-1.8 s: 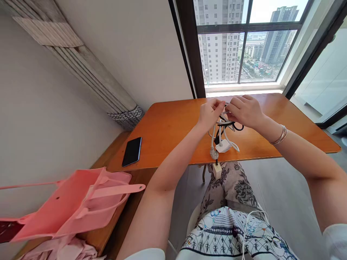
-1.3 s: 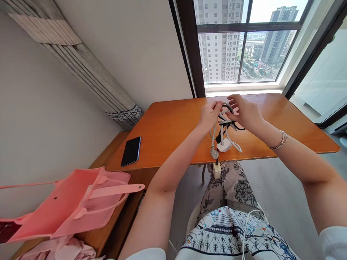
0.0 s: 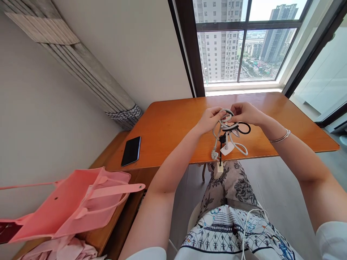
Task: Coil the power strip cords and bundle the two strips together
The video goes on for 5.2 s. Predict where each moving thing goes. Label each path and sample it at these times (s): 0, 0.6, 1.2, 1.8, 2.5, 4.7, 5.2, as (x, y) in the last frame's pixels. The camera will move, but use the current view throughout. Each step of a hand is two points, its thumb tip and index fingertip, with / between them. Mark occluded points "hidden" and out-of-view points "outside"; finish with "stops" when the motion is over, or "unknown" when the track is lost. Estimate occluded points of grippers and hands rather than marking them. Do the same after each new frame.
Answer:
white power strip with grey cord: (227, 148) (225, 145) (217, 140) (215, 135) (212, 146) (171, 125) (169, 121)
yellow power strip with black cord: (219, 170) (218, 169) (215, 169) (216, 171) (216, 169) (190, 142) (187, 142)
left hand: (230, 110)/(227, 117) (227, 101)/(226, 111) (215, 87)/(215, 98) (218, 140)/(209, 121) (219, 150)/(213, 138) (174, 127)/(172, 124) (173, 123)/(168, 119)
right hand: (224, 123)/(230, 117) (232, 90)/(228, 85) (211, 141)/(217, 120) (214, 119)/(219, 118) (234, 127)/(221, 126) (199, 148)/(197, 142) (196, 152)/(194, 142)

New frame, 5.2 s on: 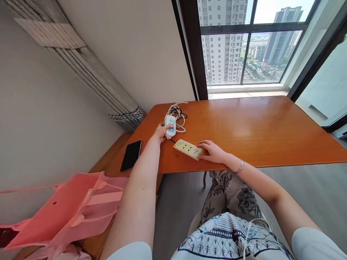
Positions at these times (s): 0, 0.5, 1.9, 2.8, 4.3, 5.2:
white power strip with grey cord: (170, 126) (167, 122) (162, 125) stops
yellow power strip with black cord: (188, 149) (172, 144) stops
left hand: (175, 127)/(170, 123) (170, 129)/(161, 112) (218, 137)/(217, 130) (212, 134)/(214, 132) (214, 136)/(217, 135) unknown
right hand: (198, 158)/(196, 148) (199, 156)/(198, 149) (218, 129)/(216, 126) (226, 133)/(224, 134) stops

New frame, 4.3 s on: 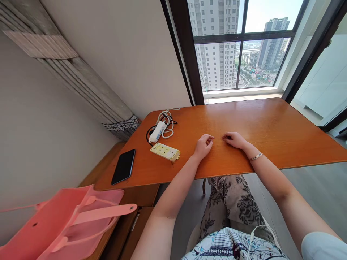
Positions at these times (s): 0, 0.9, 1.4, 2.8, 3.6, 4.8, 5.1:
white power strip with grey cord: (157, 131) (158, 130) (159, 129) (210, 131) (206, 138) stops
yellow power strip with black cord: (165, 152) (165, 152) (168, 153) (212, 156) stops
right hand: (224, 140)/(222, 140) (223, 140)/(222, 141) (223, 140)/(222, 140) (235, 124)/(234, 121) (229, 129)/(239, 115) (234, 131)/(228, 123) (232, 131)/(227, 120)

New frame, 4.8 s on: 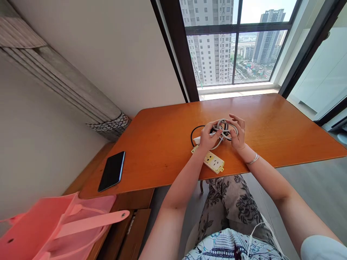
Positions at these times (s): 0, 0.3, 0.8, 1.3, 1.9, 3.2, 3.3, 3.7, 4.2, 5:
left hand: (222, 130)/(220, 122) (221, 129)/(220, 123) (217, 125)/(218, 121) (219, 127)/(221, 121) (232, 141)/(229, 123) (226, 131)/(217, 127) (226, 132)/(218, 126) (222, 131)/(219, 125) (220, 130)/(218, 125) (226, 135)/(223, 124)
right hand: (232, 130)/(225, 121) (229, 129)/(224, 118) (224, 132)/(221, 116) (226, 127)/(221, 122) (232, 120)/(231, 128) (223, 130)/(220, 125) (223, 131)/(220, 125) (224, 128)/(221, 123) (224, 127)/(221, 123) (232, 123)/(236, 108)

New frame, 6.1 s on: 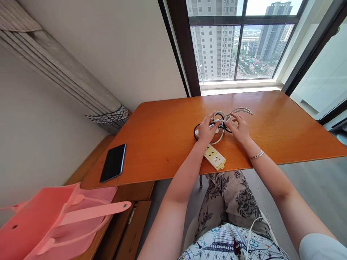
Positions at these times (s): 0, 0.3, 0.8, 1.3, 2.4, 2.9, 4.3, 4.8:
left hand: (221, 121)/(215, 112) (221, 122)/(219, 118) (222, 123)/(220, 124) (222, 122)/(218, 123) (215, 120)/(220, 118) (219, 127)/(223, 115) (225, 132)/(223, 136) (221, 133)/(225, 125)
right hand: (225, 123)/(228, 114) (223, 125)/(223, 114) (225, 124)/(223, 127) (229, 119)/(230, 112) (221, 130)/(219, 115) (224, 124)/(227, 115) (232, 117)/(235, 114) (231, 118)/(230, 120)

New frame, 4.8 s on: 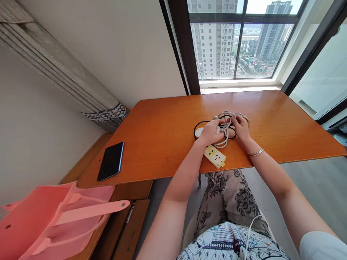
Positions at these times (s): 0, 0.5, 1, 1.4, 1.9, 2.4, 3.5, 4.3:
white power strip with grey cord: (202, 131) (200, 131) (207, 128) (209, 128) (209, 127) (210, 123) (214, 124) (214, 124)
yellow power strip with black cord: (214, 155) (214, 155) (213, 153) (213, 154) (213, 155) (213, 154) (207, 148) (207, 148)
left hand: (221, 132)/(225, 124) (223, 124)/(221, 126) (212, 115)/(213, 122) (221, 127)/(218, 129) (216, 124)/(215, 126) (210, 121)/(206, 107) (183, 110)/(189, 114) (206, 118)/(204, 116)
right hand: (231, 116)/(230, 118) (233, 117)/(231, 115) (218, 130)/(223, 117) (224, 122)/(227, 123) (243, 112)/(244, 112) (243, 113)/(245, 111) (227, 124)/(232, 114) (217, 133)/(215, 123)

